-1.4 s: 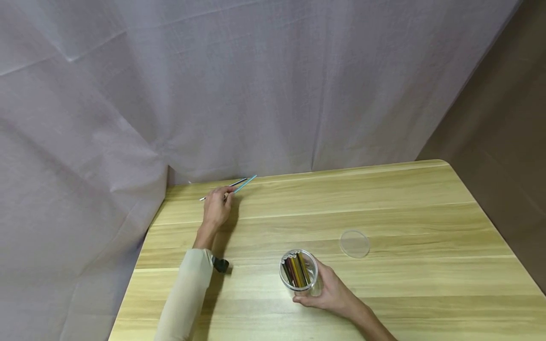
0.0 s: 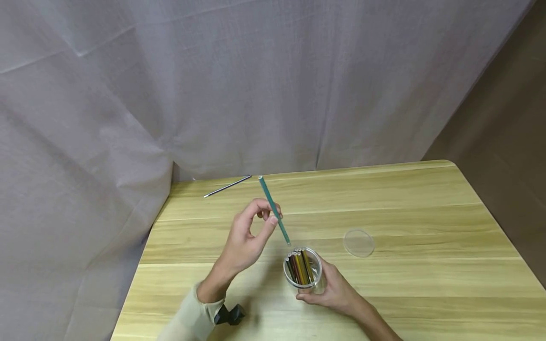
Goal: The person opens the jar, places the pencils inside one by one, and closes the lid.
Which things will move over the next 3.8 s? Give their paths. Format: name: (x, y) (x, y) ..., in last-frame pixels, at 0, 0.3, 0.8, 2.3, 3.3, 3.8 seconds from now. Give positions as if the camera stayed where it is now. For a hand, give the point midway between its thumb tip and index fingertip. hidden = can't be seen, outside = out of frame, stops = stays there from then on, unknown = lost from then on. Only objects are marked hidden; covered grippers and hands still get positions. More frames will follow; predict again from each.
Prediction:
teal colored pencil: (276, 211) (288, 230) (293, 254) (295, 267) (299, 270) (296, 267)
left hand: (287, 214) (298, 232) (303, 244) (302, 250) (307, 257) (299, 235)

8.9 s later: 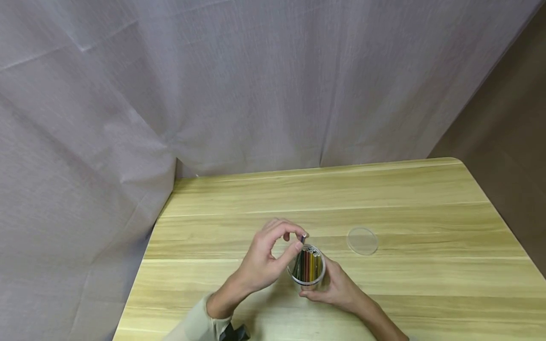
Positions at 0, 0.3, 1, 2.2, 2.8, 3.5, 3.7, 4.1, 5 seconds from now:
clear round plastic lid: (363, 241) (363, 241) (363, 241) (363, 241) (363, 241) (361, 241) (361, 240) (362, 240) (344, 234)
left hand: (312, 237) (310, 235) (317, 245) (308, 232) (305, 265) (315, 271) stops
right hand: (309, 270) (309, 271) (309, 268) (312, 270) (353, 243) (363, 237) (363, 237) (365, 236) (344, 234)

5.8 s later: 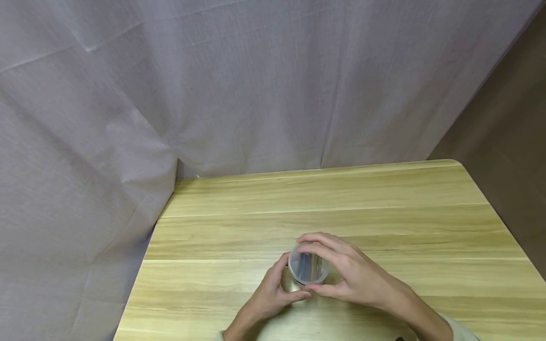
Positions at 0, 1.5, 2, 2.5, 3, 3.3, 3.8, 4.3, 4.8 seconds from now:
right hand: (309, 268) (311, 266) (314, 265) (314, 264) (309, 266) (316, 259) (313, 263) (311, 266) (315, 258)

